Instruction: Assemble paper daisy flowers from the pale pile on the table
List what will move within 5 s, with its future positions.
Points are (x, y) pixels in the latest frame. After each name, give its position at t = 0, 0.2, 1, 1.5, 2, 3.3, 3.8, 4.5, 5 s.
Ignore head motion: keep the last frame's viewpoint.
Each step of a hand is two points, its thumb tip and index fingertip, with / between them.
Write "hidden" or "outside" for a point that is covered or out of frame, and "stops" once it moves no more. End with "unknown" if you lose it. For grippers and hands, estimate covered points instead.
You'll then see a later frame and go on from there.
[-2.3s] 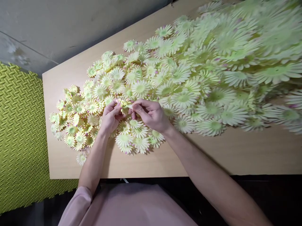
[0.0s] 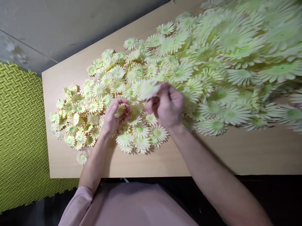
stack of pale daisy petal layers: (120, 111) (119, 110) (133, 104) (129, 107) (121, 101) (128, 104) (127, 103) (124, 101) (127, 104)
left hand: (120, 102)/(127, 105) (119, 102)/(126, 100) (128, 104)/(128, 95) (128, 107)/(127, 105) (118, 102)/(118, 106) (127, 104)/(126, 108) (125, 103)/(124, 108) (118, 99)/(119, 106) (126, 102)/(124, 109)
right hand: (161, 86)/(148, 90) (159, 87)/(152, 84) (137, 103)/(138, 106) (132, 109)/(133, 110) (170, 85)/(164, 95) (132, 109)/(130, 110) (131, 107)/(131, 108) (167, 82)/(156, 97) (131, 107)/(130, 110)

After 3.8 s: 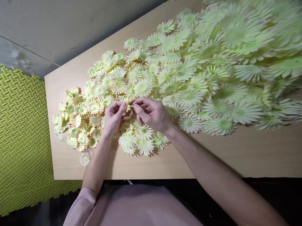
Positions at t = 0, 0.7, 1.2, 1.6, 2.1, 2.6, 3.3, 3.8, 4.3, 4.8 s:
pale paper daisy layer: hidden hidden hidden hidden hidden hidden (132, 103) (158, 67) (158, 67) hidden
left hand: (127, 104)/(126, 109) (120, 101)/(121, 107) (127, 103)/(126, 110) (124, 102)/(124, 109) (121, 101)/(121, 108) (124, 102)/(124, 110) (122, 100)/(121, 109) (123, 101)/(121, 109) (124, 102)/(123, 110) (120, 100)/(120, 108)
right hand: (133, 107)/(133, 109) (169, 82)/(158, 97) (132, 108)/(131, 111) (133, 108)/(135, 110) (161, 85)/(148, 101) (131, 111)/(130, 109) (138, 105)/(139, 107) (131, 110)/(131, 109) (131, 110)/(130, 109) (156, 89)/(155, 93)

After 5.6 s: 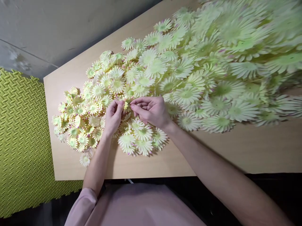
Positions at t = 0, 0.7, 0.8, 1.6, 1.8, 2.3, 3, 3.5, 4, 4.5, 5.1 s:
pale paper daisy layer: hidden hidden hidden hidden hidden hidden (148, 61) (138, 63) stops
pale paper daisy layer: hidden hidden hidden hidden hidden hidden hidden hidden hidden (129, 103) (142, 89)
right hand: (131, 107)/(131, 107) (158, 85)/(153, 91) (143, 96)/(142, 101) (129, 109)/(130, 109) (129, 109)/(130, 109) (129, 110)/(130, 110) (161, 83)/(155, 89) (129, 109)/(129, 109) (130, 108)/(130, 108) (134, 106)/(135, 107) (131, 107)/(131, 108)

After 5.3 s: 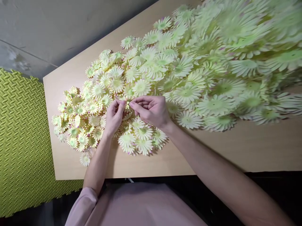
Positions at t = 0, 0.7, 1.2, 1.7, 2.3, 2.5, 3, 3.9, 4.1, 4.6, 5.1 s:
pale paper daisy layer: hidden (130, 98) (151, 71) stops
left hand: (126, 102)/(124, 110) (121, 100)/(120, 107) (126, 102)/(125, 108) (128, 102)/(127, 109) (129, 103)/(127, 109) (130, 104)/(128, 110) (129, 103)/(129, 109) (131, 104)/(130, 109) (131, 104)/(130, 109) (131, 104)/(131, 109) (129, 102)/(129, 108)
right hand: (130, 105)/(130, 106) (138, 102)/(139, 105) (135, 102)/(137, 105) (133, 103)/(133, 107) (133, 104)/(133, 107) (133, 104)/(134, 107) (135, 105)/(135, 109) (133, 107)/(134, 111) (133, 106)/(134, 112) (132, 106)/(134, 112) (131, 107)/(132, 110)

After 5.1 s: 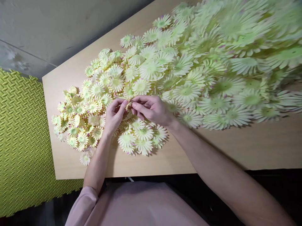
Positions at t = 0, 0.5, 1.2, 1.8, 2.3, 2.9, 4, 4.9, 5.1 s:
pale paper daisy layer: hidden hidden hidden hidden hidden (130, 100) (147, 77) stops
left hand: (128, 101)/(128, 107) (127, 102)/(127, 108) (126, 102)/(126, 107) (127, 102)/(127, 106) (128, 102)/(128, 106) (125, 100)/(122, 104) (128, 103)/(127, 101) stops

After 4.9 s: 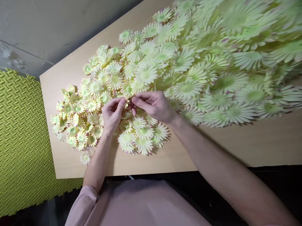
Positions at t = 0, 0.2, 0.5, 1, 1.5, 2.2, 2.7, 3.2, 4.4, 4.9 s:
right hand: (131, 102)/(131, 108) (131, 103)/(130, 107) (131, 102)/(130, 106) (128, 111)/(127, 105) (129, 103)/(130, 107) (131, 100)/(131, 106) (129, 105)/(129, 103) (131, 103)/(130, 105) stops

